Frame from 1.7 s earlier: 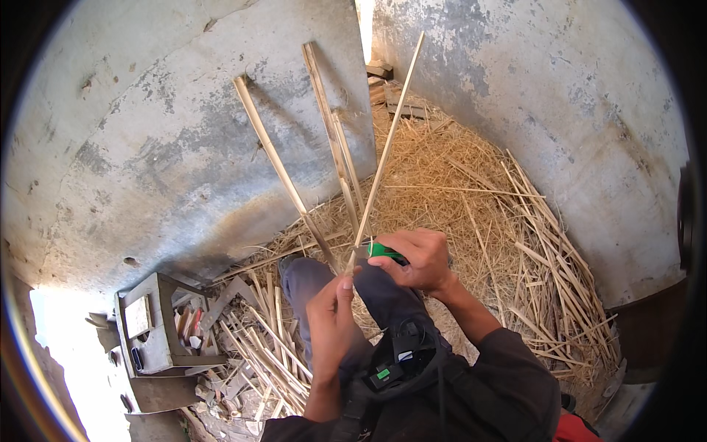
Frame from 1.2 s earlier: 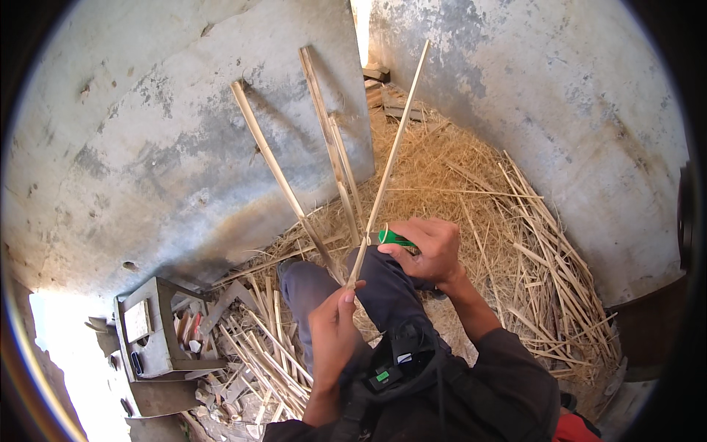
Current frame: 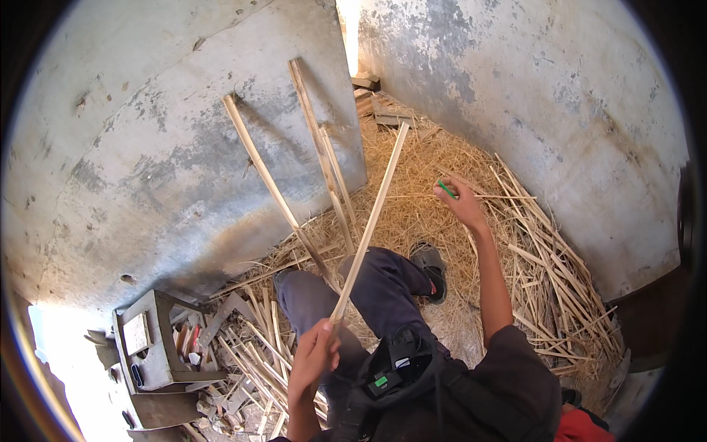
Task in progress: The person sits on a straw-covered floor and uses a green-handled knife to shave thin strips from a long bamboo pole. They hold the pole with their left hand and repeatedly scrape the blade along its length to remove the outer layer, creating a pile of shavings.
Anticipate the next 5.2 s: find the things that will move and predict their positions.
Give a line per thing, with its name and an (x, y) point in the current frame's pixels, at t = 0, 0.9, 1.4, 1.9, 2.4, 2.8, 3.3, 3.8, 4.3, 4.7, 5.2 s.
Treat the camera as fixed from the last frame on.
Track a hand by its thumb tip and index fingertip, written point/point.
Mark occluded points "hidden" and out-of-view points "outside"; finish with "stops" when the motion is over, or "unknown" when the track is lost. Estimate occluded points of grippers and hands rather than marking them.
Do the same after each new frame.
long pale bamboo strip: (371, 224) (402, 198) (386, 182) (383, 177) (375, 170) (386, 193) (379, 211) (373, 188) (380, 201) (398, 256) (385, 218)
green-handled knife: (446, 189) (427, 216) (394, 258) (385, 267) (383, 264) (402, 231) (428, 190) (380, 267) (397, 233) (454, 153) (393, 251)
left hand: (326, 321)/(348, 324) (356, 300)/(371, 300) (347, 290)/(365, 305) (350, 284)/(359, 310) (348, 283)/(361, 306) (353, 300)/(362, 315) (346, 314)/(350, 327) (346, 297)/(350, 310) (349, 308)/(352, 322) (358, 339)/(358, 346) (350, 318)/(353, 333)
right hand: (435, 188)/(437, 187) (399, 219)/(391, 214) (386, 263)/(383, 249) (374, 282)/(376, 255) (371, 279)/(376, 250) (391, 240)/(397, 219) (419, 192)/(419, 183) (368, 279)/(372, 254) (384, 241)/(390, 224) (444, 146)/(443, 146) (382, 261)/(389, 243)

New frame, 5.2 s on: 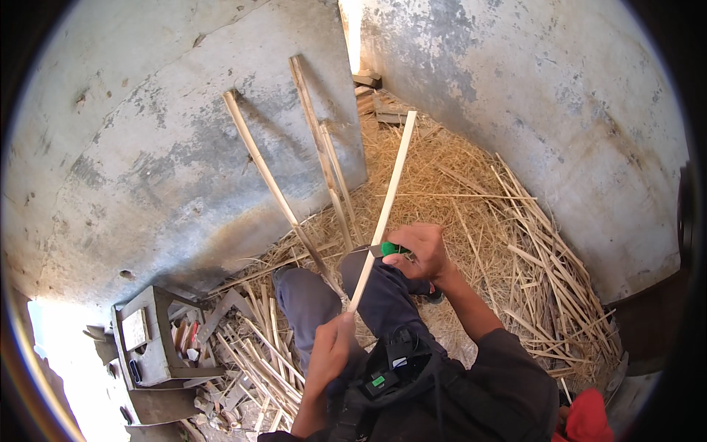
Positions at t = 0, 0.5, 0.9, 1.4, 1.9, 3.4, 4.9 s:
long pale bamboo strip: (384, 217) (383, 221) (391, 255) (385, 234) (385, 247) (394, 193) (390, 220)
green-handled knife: (391, 250) (397, 239) (467, 149) (408, 224) (438, 174) (390, 250) (439, 166)
left hand: (347, 317)/(350, 331) (345, 325)/(350, 335) (344, 343)/(345, 355) (342, 326)/(345, 337) (342, 335)/(343, 347) (347, 294)/(358, 286) (351, 317)/(351, 304)
right hand: (380, 260)/(387, 242) (385, 250)/(391, 229) (461, 151)/(456, 151) (396, 234)/(403, 219) (430, 175)/(433, 170) (379, 260)/(385, 242) (428, 165)/(432, 160)

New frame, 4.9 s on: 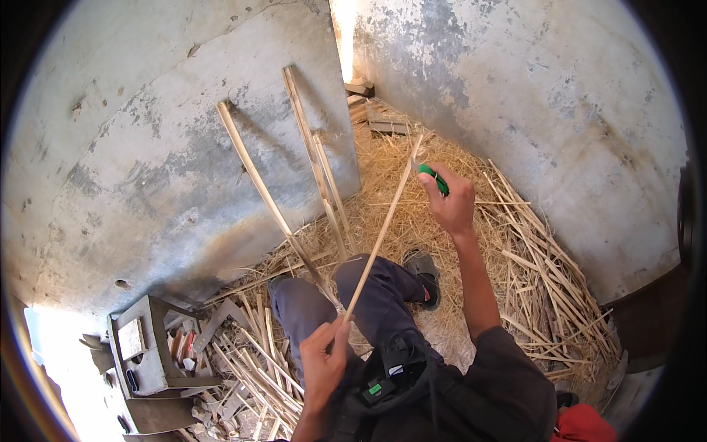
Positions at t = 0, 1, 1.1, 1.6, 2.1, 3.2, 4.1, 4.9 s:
long pale bamboo strip: (383, 230) (342, 255) (326, 244) (387, 207) (415, 213) (377, 185) (379, 188) (379, 217)
green-handled knife: (432, 176) hidden hidden (391, 231) (434, 208) (373, 278) (375, 276) (408, 225)
left hand: (346, 327)/(346, 314) (310, 346)/(313, 339) (304, 338)/(308, 331) (345, 310)/(345, 294) (360, 324)/(357, 309) (344, 313)/(339, 321) (342, 317)/(335, 322) (338, 335)/(332, 342)
right hand: (421, 175)/(424, 170) (498, 141)/(488, 141) (478, 150)/(464, 155) (370, 233)/(360, 235) (418, 202)/(407, 212) (360, 290)/(371, 272) (360, 286)/(375, 269) (381, 230)/(372, 219)

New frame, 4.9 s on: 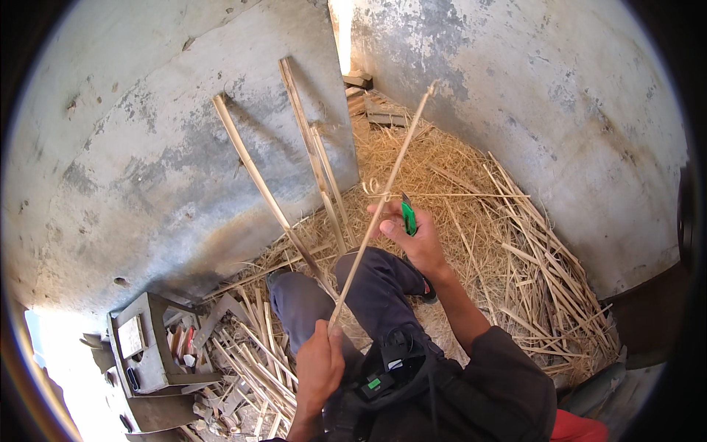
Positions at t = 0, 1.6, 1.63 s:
green-handled knife: (409, 217) (395, 246) (399, 239)
left hand: (337, 330)/(332, 336) (346, 289)/(357, 281) (346, 290)/(357, 282)
right hand: (381, 222)/(372, 211) (378, 254)/(386, 236) (381, 251)/(388, 233)

